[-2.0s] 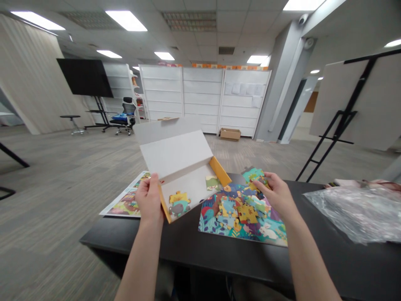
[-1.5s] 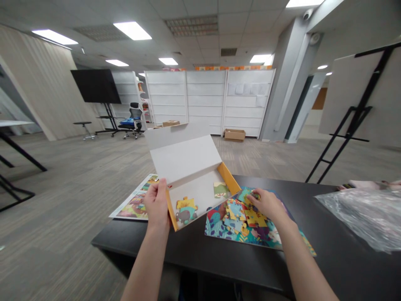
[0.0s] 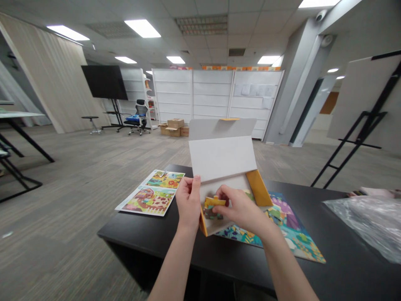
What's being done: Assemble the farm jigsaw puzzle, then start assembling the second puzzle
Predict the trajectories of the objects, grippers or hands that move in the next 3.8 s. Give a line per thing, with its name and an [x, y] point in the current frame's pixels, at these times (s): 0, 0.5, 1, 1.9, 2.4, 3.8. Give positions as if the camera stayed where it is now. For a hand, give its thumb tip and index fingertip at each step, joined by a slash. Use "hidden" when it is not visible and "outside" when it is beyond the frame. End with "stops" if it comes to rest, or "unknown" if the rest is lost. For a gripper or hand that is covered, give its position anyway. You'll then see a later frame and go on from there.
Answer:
yellow puzzle box: [228, 181] [209, 177] [219, 179] [228, 182] [185, 173] [171, 187]
yellow and teal puzzle piece: [214, 207] [302, 201] [299, 219] stops
green and cream puzzle piece: [249, 196] [249, 196] [249, 196] [248, 201] [276, 182] [252, 204]
left hand: [199, 176]/[196, 188] [183, 172]/[181, 184] [193, 173]/[190, 183] [200, 177]/[198, 188] [156, 174]/[157, 184] unknown
right hand: [215, 207]/[218, 203] [299, 200]/[302, 202] [302, 196]/[302, 196] [251, 206]/[244, 194] [278, 183]/[280, 180] [255, 195]/[252, 198]

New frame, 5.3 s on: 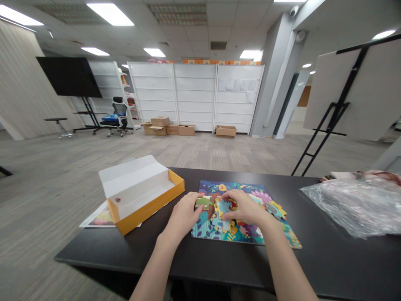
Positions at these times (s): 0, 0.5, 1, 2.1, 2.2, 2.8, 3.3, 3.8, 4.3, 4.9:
blue and yellow puzzle piece: hidden [235, 202] [298, 214] [306, 223] [306, 223] [306, 223] [306, 223] [306, 223] hidden hidden
light blue puzzle piece: hidden [222, 220] [225, 223] [218, 221] [215, 222] [217, 222] [193, 218] [187, 219] [180, 221] [180, 221]
left hand: [202, 205]/[205, 199] [229, 230]/[226, 199] [235, 235]/[227, 207] [217, 228]/[225, 211] [215, 230]/[223, 214] [220, 232]/[225, 218] [202, 224]/[201, 208] [203, 218]/[199, 211] [224, 226]/[220, 214] [220, 224]/[217, 216]
right hand: [223, 218]/[222, 200] [235, 193]/[236, 197] [293, 201]/[291, 205] [237, 201]/[234, 193] [240, 200]/[236, 194] [257, 199]/[258, 195] [256, 199]/[257, 196] [256, 200]/[258, 197] [257, 204]/[260, 199] [268, 198]/[272, 198]

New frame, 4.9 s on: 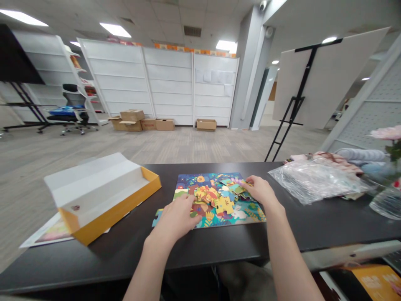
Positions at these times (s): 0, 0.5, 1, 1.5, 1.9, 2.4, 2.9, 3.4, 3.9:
light blue puzzle piece: [158, 218] [158, 218] [158, 218] [159, 218] [160, 217] [161, 216] [155, 217] [148, 217] [148, 217]
left hand: [197, 214]/[195, 207] [193, 215]/[192, 208] [193, 216]/[193, 205] [186, 221]/[187, 204] [185, 227]/[183, 207] [170, 223]/[176, 203] [183, 228]/[184, 204] [193, 223]/[192, 205] [204, 218]/[202, 207]
right hand: [242, 183]/[245, 183] [216, 192]/[217, 183] [213, 207]/[210, 191] [220, 214]/[214, 197] [207, 199]/[209, 190] [199, 198]/[200, 186] [201, 203]/[200, 192] [208, 204]/[206, 195] [203, 199]/[202, 191]

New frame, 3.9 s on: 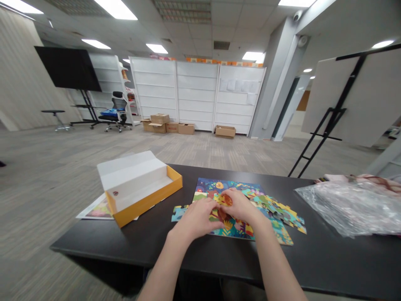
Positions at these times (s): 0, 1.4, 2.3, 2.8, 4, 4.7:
bunch of colorful puzzle pieces: [221, 201] [217, 195] [212, 189] [221, 191] hidden hidden
green and yellow puzzle piece: hidden hidden hidden [202, 195] [203, 180] [204, 184]
left hand: [222, 225]/[220, 213] [220, 205]/[218, 186] [214, 192]/[208, 188] [211, 195]/[206, 196] [200, 186]/[197, 170] [201, 190]/[203, 186]
right hand: [221, 206]/[221, 197] [216, 193]/[219, 191] [223, 190]/[222, 186] [233, 186]/[235, 184] [246, 185]/[247, 184] [246, 190]/[243, 184]

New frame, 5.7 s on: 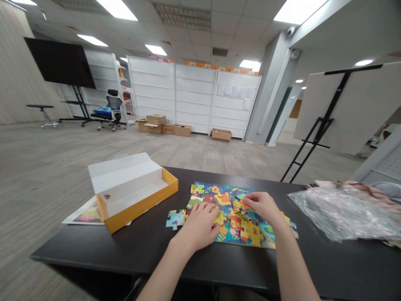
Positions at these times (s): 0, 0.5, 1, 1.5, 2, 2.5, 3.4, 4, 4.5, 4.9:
yellow puzzle piece: [251, 234] [251, 234] [251, 234] [251, 234] [251, 234] [251, 234] [251, 234] [252, 240] [248, 241] [249, 244]
left hand: [217, 223]/[222, 215] [220, 221]/[224, 212] [221, 222]/[223, 213] [222, 222]/[223, 212] [221, 222]/[223, 212] [224, 222]/[223, 212] [224, 224]/[223, 212] [254, 247]/[249, 228] [248, 241]/[236, 216] [251, 237]/[235, 210]
right hand: [245, 198]/[243, 202] [244, 207]/[242, 204] [234, 205]/[236, 203] [240, 198]/[241, 193] [237, 195]/[238, 191] [252, 197]/[252, 196] [252, 206]/[254, 200] [250, 200]/[253, 194] [252, 227]/[247, 211] [268, 226]/[267, 222]

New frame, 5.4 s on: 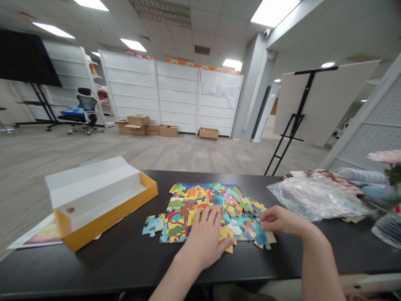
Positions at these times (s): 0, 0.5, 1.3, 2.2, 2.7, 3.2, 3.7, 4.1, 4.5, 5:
yellow puzzle piece: [227, 239] [230, 241] [232, 246] stops
left hand: [236, 237]/[225, 213] [239, 242]/[220, 209] [232, 238]/[221, 214] [247, 240]/[235, 225] [246, 247]/[237, 231] [241, 237]/[232, 221] [239, 231]/[230, 216] [239, 230]/[230, 216] [238, 229]/[230, 217] [236, 227]/[228, 214]
right hand: [261, 230]/[263, 229] [263, 219]/[262, 217] [232, 213]/[229, 207] [233, 203]/[231, 196] [221, 206]/[219, 198] [228, 204]/[229, 200] [233, 200]/[233, 197] [232, 200]/[232, 197] [231, 200]/[231, 197] [238, 211]/[237, 207]

